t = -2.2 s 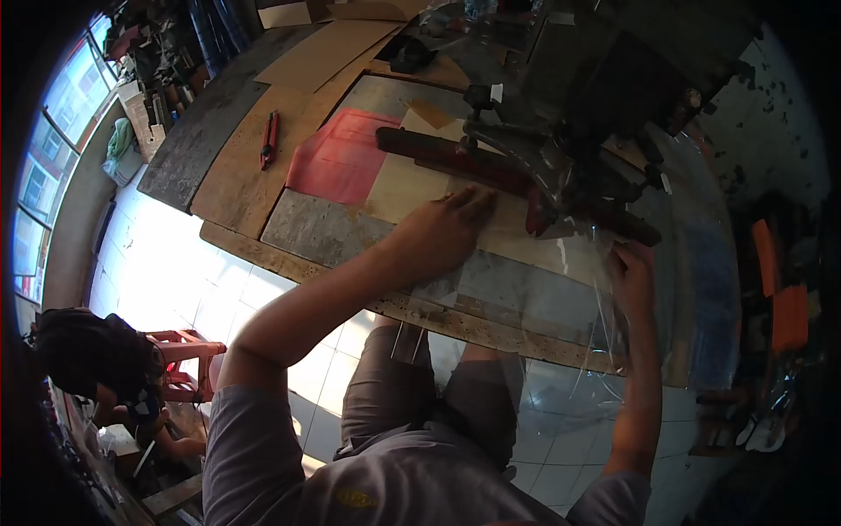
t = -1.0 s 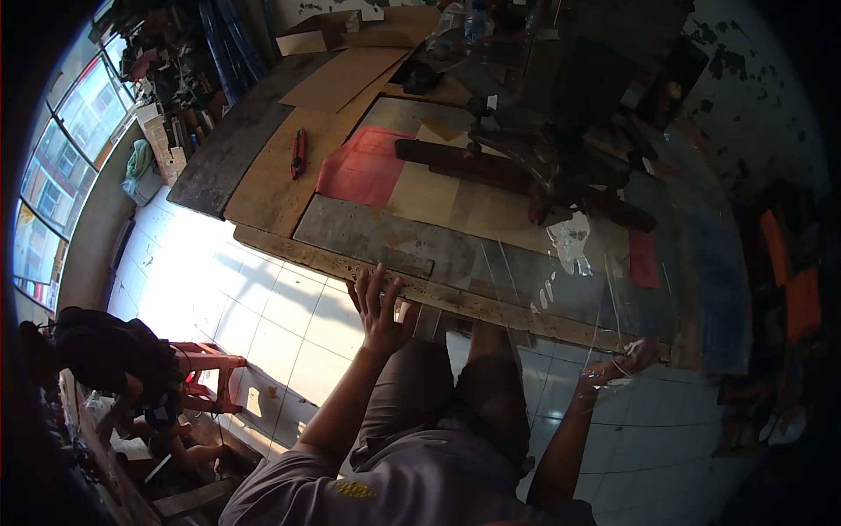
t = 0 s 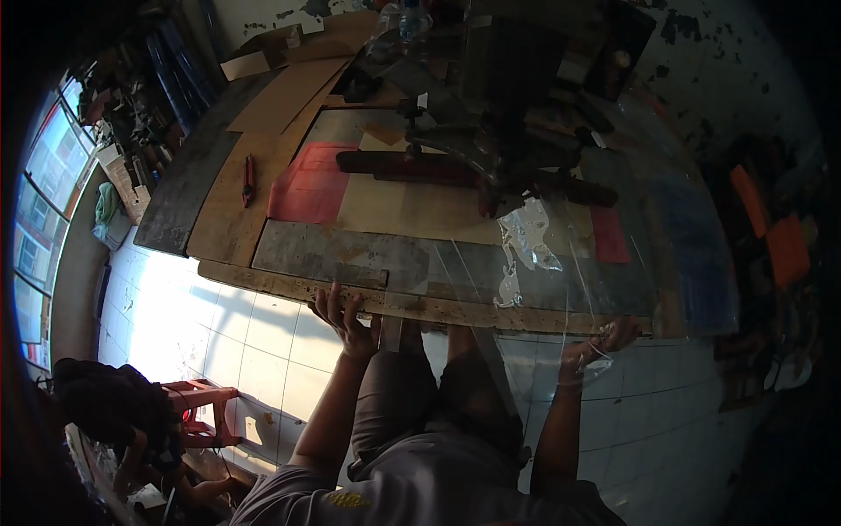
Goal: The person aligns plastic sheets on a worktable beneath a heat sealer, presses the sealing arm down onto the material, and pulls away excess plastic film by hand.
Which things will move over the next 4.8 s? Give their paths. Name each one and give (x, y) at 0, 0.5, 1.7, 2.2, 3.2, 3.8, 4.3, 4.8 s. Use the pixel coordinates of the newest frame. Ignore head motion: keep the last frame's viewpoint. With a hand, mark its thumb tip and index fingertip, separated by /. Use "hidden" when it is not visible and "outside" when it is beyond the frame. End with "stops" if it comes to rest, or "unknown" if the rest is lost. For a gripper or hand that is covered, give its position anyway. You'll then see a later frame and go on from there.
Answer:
clear plastic sheet: (506, 276) (506, 276) (506, 276) (506, 276) (497, 283) (519, 340) (494, 327) (477, 331)
right hand: (596, 340)/(619, 315) (597, 342)/(622, 315) (594, 341)/(615, 323) (625, 331)/(627, 311) (572, 296)/(573, 294) (626, 387)/(635, 372) (632, 362)/(637, 343) (620, 363)/(626, 344)

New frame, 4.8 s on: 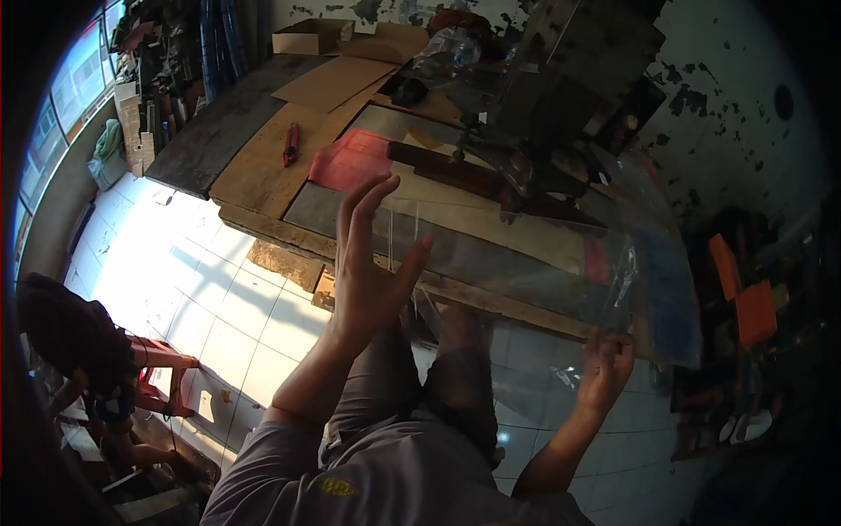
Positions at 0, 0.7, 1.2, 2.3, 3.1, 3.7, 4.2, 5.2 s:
clear plastic sheet: (506, 296) (485, 313) (468, 328) (491, 345) (515, 332) (513, 319) (493, 310) (488, 306)
left hand: (423, 232)/(387, 174) (497, 350)/(501, 338) (507, 337)/(515, 321) (511, 332)/(525, 320) (454, 324)/(454, 280) (442, 281)/(440, 272) (440, 242)/(436, 219) (438, 231)/(438, 232)
right hand: (607, 346)/(611, 335) (568, 354)/(581, 347) (541, 360)/(551, 345) (535, 336)/(544, 318) (590, 321)/(593, 318) (614, 289)/(610, 284) (591, 272)/(583, 274) (581, 272)/(578, 261)

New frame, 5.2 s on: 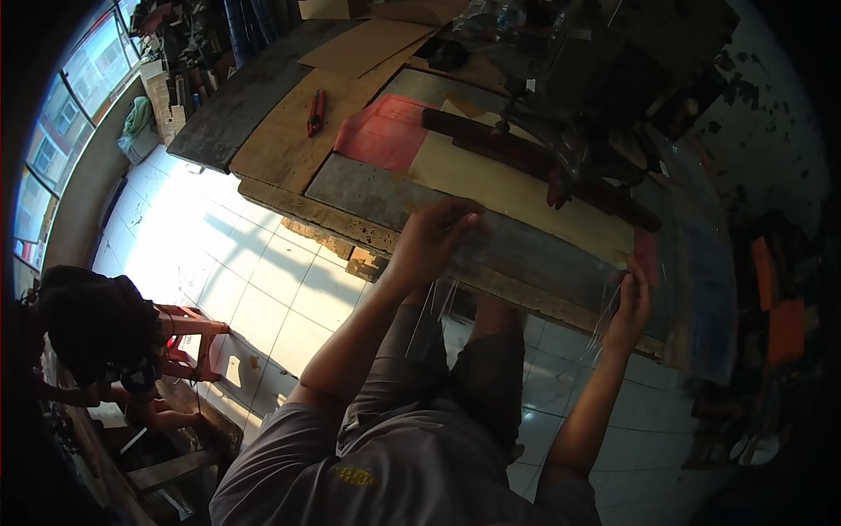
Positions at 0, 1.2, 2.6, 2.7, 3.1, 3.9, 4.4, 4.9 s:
left hand: (475, 216)/(476, 216) (462, 209)/(469, 210) (464, 211)/(469, 212) (465, 211)/(470, 212) (462, 213)/(467, 212) (467, 216)/(476, 215) (466, 214)/(475, 212) (439, 254)/(450, 250)
right hand: (631, 274)/(628, 260) (613, 285)/(610, 267) (642, 285)/(640, 279) (643, 283)/(641, 275) (639, 283)/(640, 286) (630, 283)/(628, 283) (629, 280)/(628, 279) (615, 311)/(616, 302)

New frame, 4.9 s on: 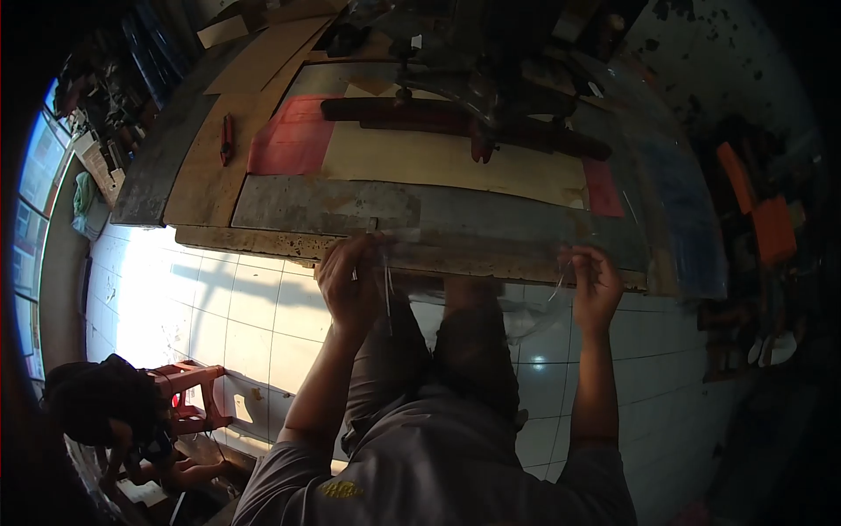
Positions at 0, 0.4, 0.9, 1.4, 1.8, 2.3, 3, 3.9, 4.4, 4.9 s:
clear plastic sheet: (476, 287) (471, 276) (480, 274) (475, 252) (473, 247) (474, 242) (479, 221) (479, 226) (479, 228) (485, 223)
left hand: (365, 247)/(374, 239) (372, 250)/(379, 248) (344, 233)/(352, 221) (386, 148)/(383, 147) (389, 149)/(387, 147) (387, 157)/(389, 151) (392, 140)/(396, 133) (391, 142)/(395, 133) (393, 141)/(397, 134) (388, 166)/(391, 150)
right hand: (577, 256)/(576, 245) (569, 266)/(569, 253) (619, 254)/(610, 247) (552, 167)/(558, 167) (548, 166)/(552, 167) (558, 180)/(551, 171) (558, 164)/(553, 157) (558, 162)/(553, 153) (563, 166)/(558, 155) (578, 186)/(573, 172)

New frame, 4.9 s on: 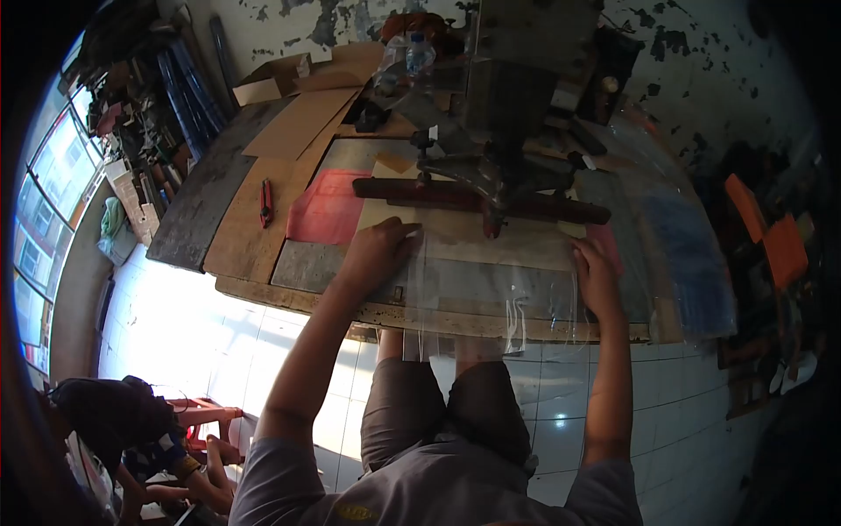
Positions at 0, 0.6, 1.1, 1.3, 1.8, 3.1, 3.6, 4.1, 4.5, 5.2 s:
left hand: (412, 242)/(414, 227) (379, 325)/(360, 305) stops
right hand: (578, 251)/(574, 239) (601, 343)/(610, 315) stops

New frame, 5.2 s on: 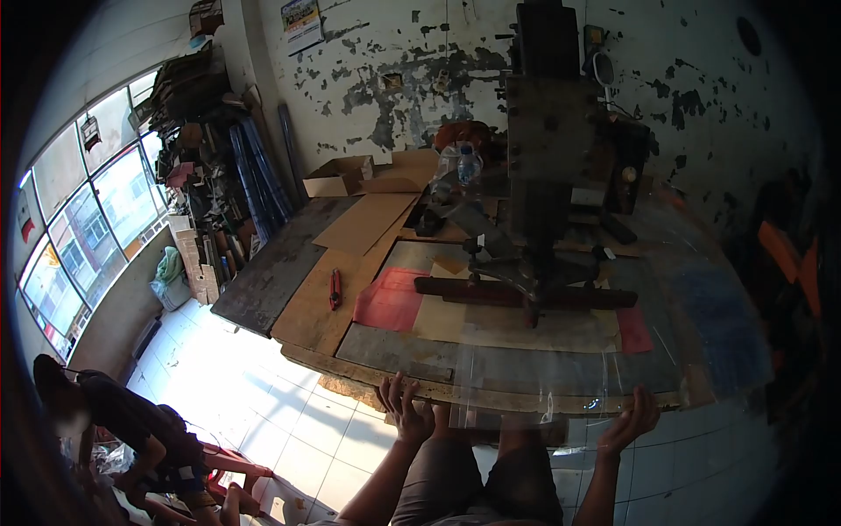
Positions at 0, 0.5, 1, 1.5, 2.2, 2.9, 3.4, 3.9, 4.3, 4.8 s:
clear plastic sheet: (539, 375) (542, 374) (528, 372) (545, 403) (553, 382) (540, 389) (595, 361) (638, 396) (621, 427) (554, 474)
left hand: (426, 400)/(414, 384) (426, 401)/(412, 384) (427, 402)/(413, 384) (451, 387)/(434, 351) (447, 358)/(437, 325) (451, 363)/(445, 346) (468, 395)/(444, 360) (529, 462)/(559, 429) (542, 490)/(553, 476) (368, 443)/(406, 465)
right hand: (629, 411)/(637, 390) (624, 351)/(623, 350) (607, 338)/(607, 346) (640, 403)/(640, 396) (676, 400)/(672, 387) (665, 381)/(660, 375) (704, 387)/(723, 365) (702, 422)/(726, 397) (664, 468)/(711, 429) (677, 471)/(722, 454)

